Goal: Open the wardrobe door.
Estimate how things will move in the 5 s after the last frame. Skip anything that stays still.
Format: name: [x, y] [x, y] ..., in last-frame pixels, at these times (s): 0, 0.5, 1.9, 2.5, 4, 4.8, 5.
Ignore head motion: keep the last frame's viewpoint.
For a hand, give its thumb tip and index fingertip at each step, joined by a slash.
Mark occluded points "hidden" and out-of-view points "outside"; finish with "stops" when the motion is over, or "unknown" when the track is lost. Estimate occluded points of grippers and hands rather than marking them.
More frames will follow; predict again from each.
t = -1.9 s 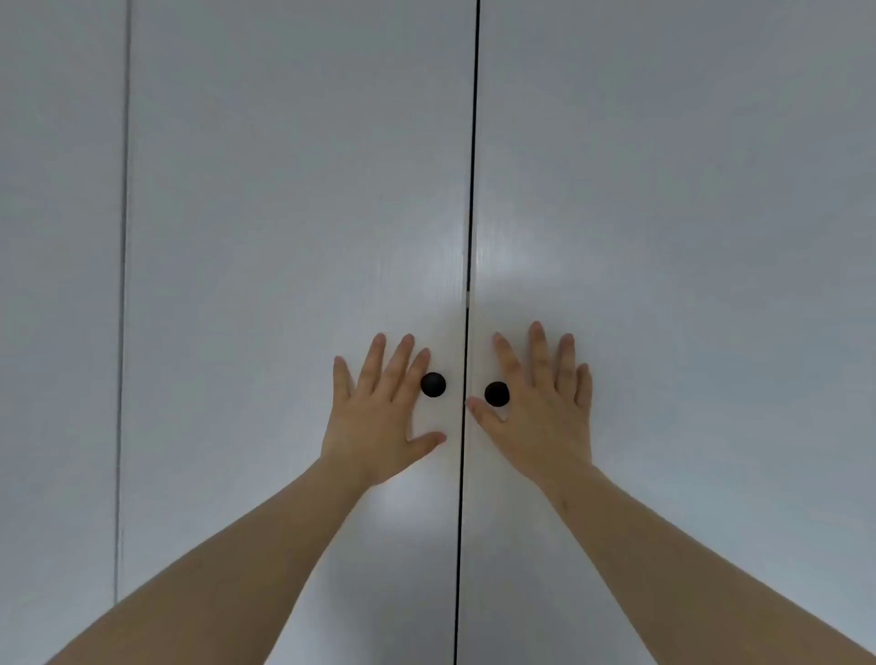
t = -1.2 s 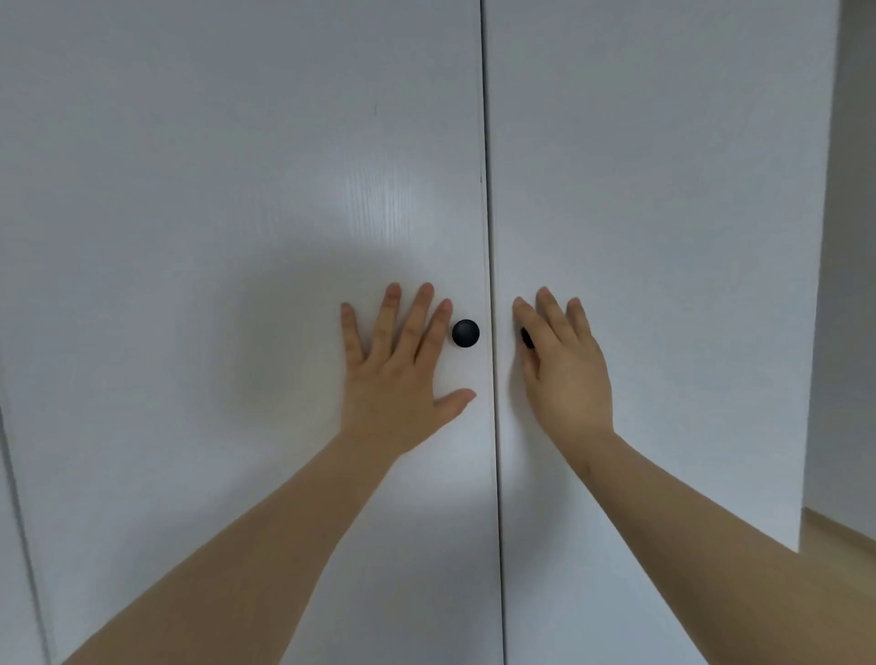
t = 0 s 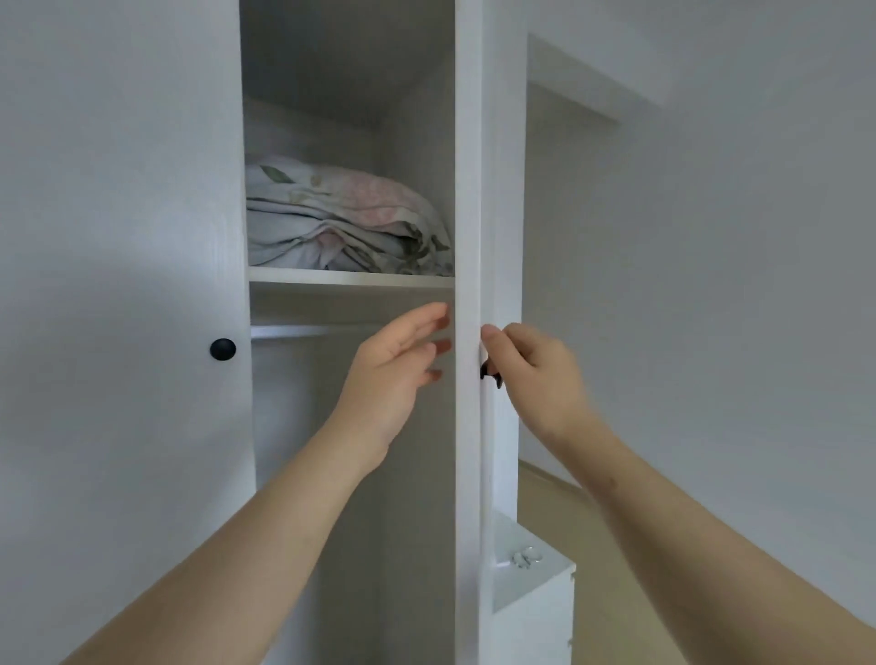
white wardrobe door with black knob: [482, 329] [583, 331] [566, 327] [566, 327] hidden hidden hidden
white wardrobe door with black knob: [120, 329] [120, 329] [120, 329] [7, 327] outside hidden hidden
left hand: [429, 344]/[455, 303] [636, 384]/[639, 307] [273, 358]/[276, 344] [226, 349]/[230, 337] outside unknown
right hand: [484, 321]/[493, 371] [663, 341]/[658, 356] [388, 378]/[386, 354] [317, 395]/[309, 379] outside unknown

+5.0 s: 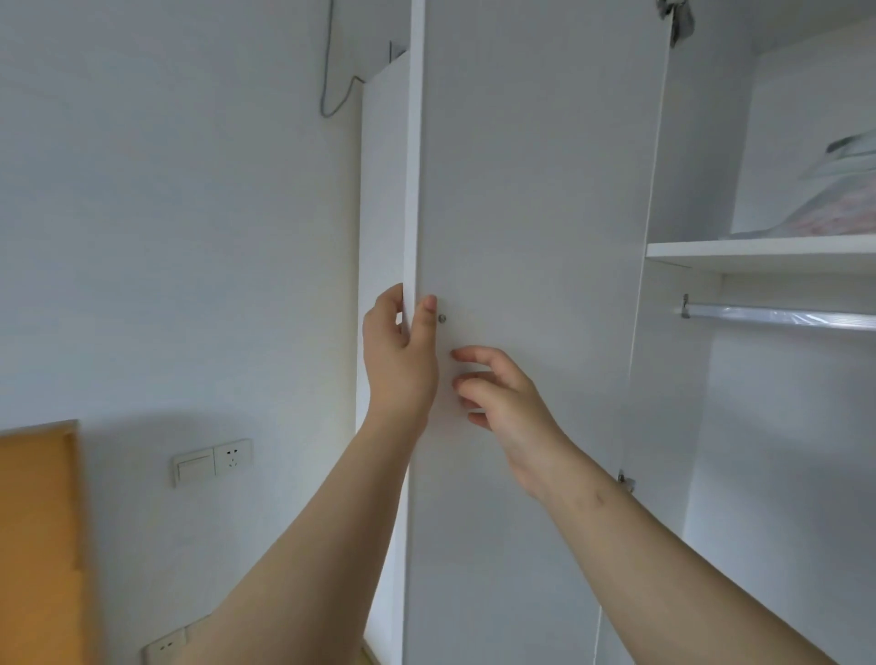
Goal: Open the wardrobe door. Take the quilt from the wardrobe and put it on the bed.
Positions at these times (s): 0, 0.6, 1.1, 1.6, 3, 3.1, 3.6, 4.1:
white wardrobe door with black knob: [527, 322] [525, 326] [764, 70] stops
plump pale blue floral quilt: [846, 154] [846, 154] [846, 154] [846, 154] outside outside outside outside
left hand: [433, 288]/[434, 288] [430, 313]/[416, 281] [719, 356]/[748, 337] outside outside outside outside outside
right hand: [454, 379]/[446, 352] [513, 381]/[504, 361] [772, 391]/[759, 363] outside outside outside outside outside

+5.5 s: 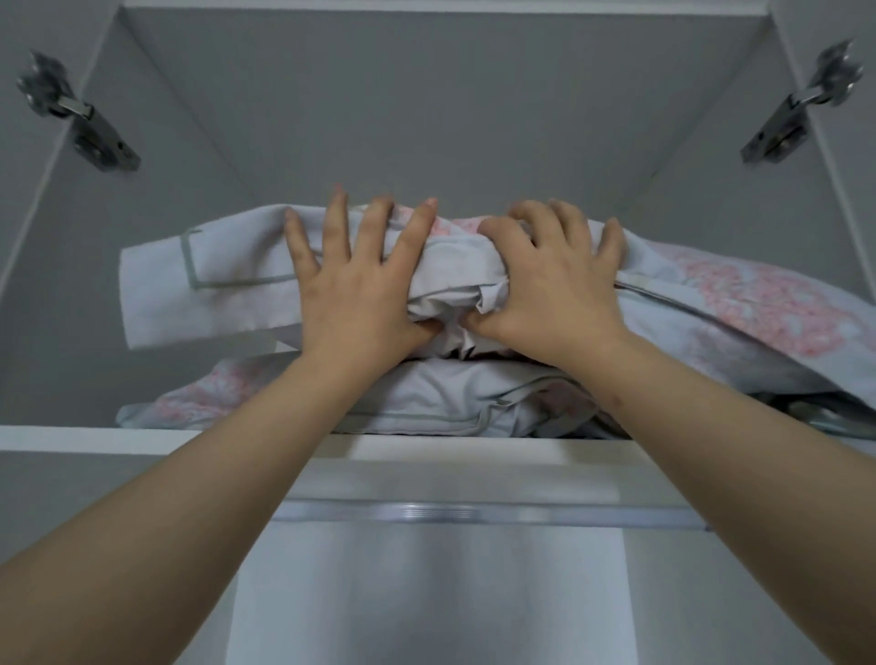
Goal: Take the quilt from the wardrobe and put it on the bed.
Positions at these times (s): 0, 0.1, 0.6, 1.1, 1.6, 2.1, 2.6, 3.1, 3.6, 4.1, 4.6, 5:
plump pale blue floral quilt: [500, 285] [510, 282] [520, 328] [498, 318] [483, 350] [500, 361] [539, 362] [545, 452] hidden hidden hidden hidden
left hand: [439, 312]/[415, 206] [428, 313]/[416, 197] [387, 389]/[394, 351] [483, 474]/[482, 287] [430, 417]/[451, 370] [439, 287]/[411, 248] [340, 274]/[267, 301] [259, 413]/[222, 403] outside unknown
right hand: [468, 312]/[481, 234] [483, 329]/[500, 215] [590, 349]/[601, 333] [606, 417]/[621, 377] [548, 409]/[539, 276] [597, 375]/[590, 372] [595, 392]/[587, 391] [628, 431]/[622, 512] outside unknown

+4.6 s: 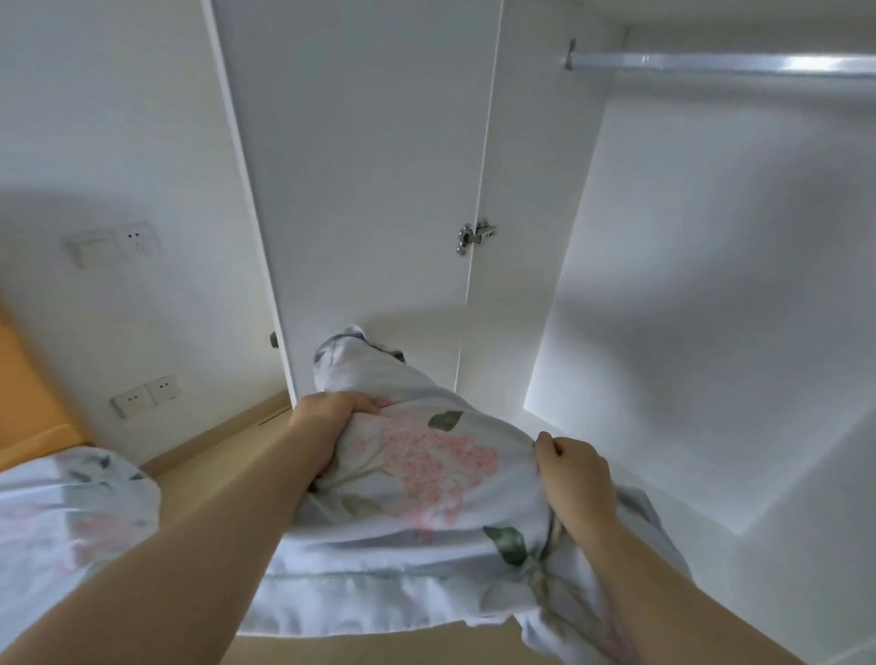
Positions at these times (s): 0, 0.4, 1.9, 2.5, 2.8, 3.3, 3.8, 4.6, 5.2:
plump pale blue floral quilt: [445, 507] [331, 548] outside outside outside outside outside outside outside
left hand: [383, 403]/[360, 402] [289, 462]/[274, 458] outside outside outside outside outside outside outside
right hand: [552, 440]/[559, 473] [432, 499]/[431, 531] [68, 522]/[76, 522] outside outside outside outside outside outside

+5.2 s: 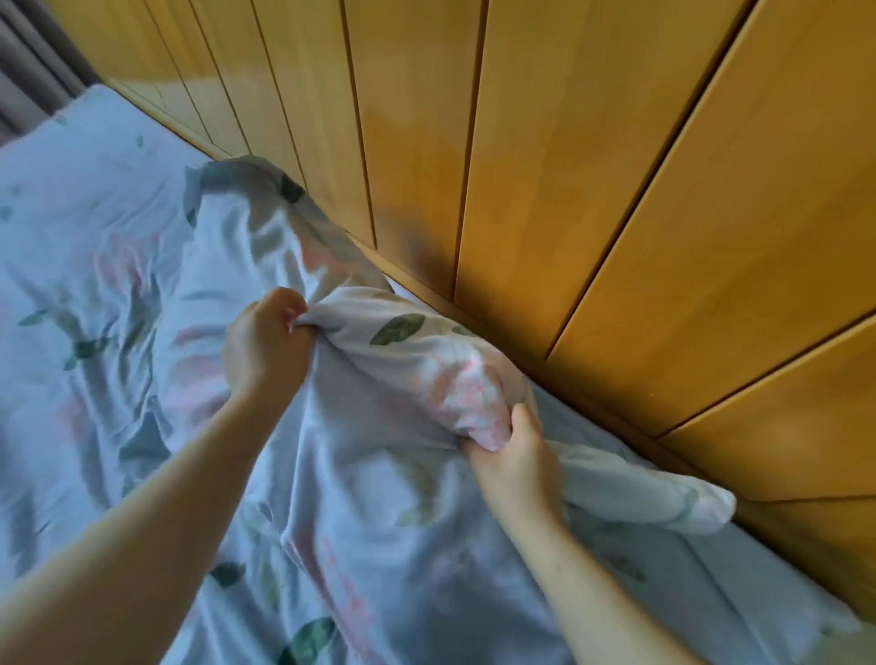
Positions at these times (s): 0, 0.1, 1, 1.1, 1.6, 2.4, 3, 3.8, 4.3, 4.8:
plump pale blue floral quilt: [383, 411] [378, 417] [377, 434] [381, 430] [381, 424] [397, 439] [397, 453] [424, 466] [375, 438] [388, 409]
left hand: [299, 318]/[300, 307] [317, 328]/[312, 313] [322, 499]/[338, 505] [325, 498]/[341, 502] [435, 561]/[417, 552] [474, 662]/outside outside [500, 546]/[500, 468] [253, 461]/[226, 458] [174, 461]/[184, 461]
right hand: [465, 429]/[488, 422] [469, 423]/[485, 408] [559, 510]/[553, 512] [580, 511]/[566, 509] [563, 508]/[520, 508] [639, 582]/[654, 559] [659, 606]/[668, 619] [746, 520]/[756, 519] [386, 468]/[400, 423] [378, 474]/[397, 423]

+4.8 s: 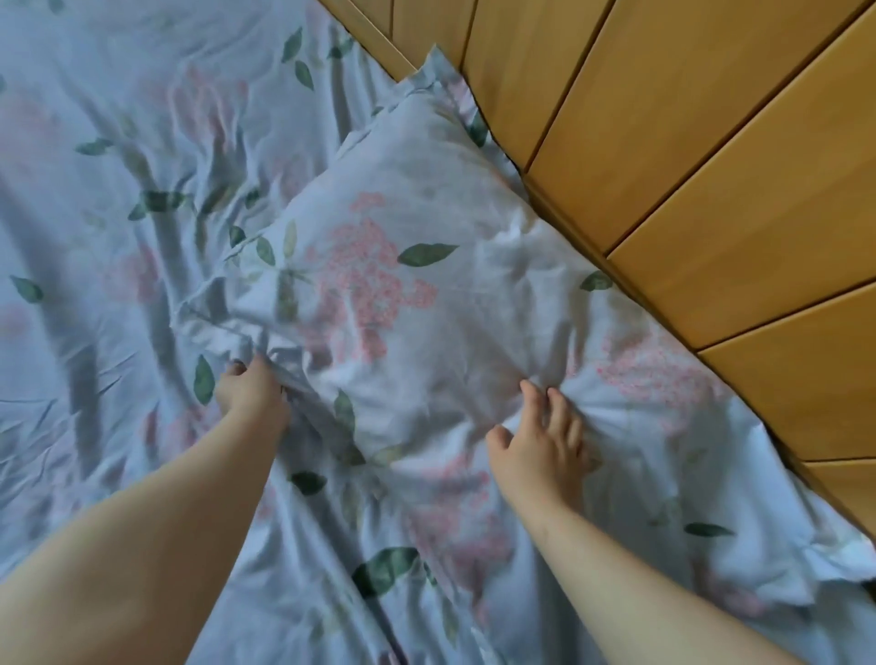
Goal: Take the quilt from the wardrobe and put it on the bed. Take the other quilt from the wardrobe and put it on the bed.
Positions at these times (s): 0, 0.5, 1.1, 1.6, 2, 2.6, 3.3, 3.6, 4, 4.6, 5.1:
plump pale blue floral quilt: [500, 357] [486, 372] [485, 390] [485, 390] [485, 390] [485, 390] hidden hidden hidden hidden hidden
left hand: [263, 355]/[272, 357] [338, 420]/[321, 403] outside outside unknown
right hand: [505, 428]/[528, 378] [509, 462]/[528, 409] outside outside unknown

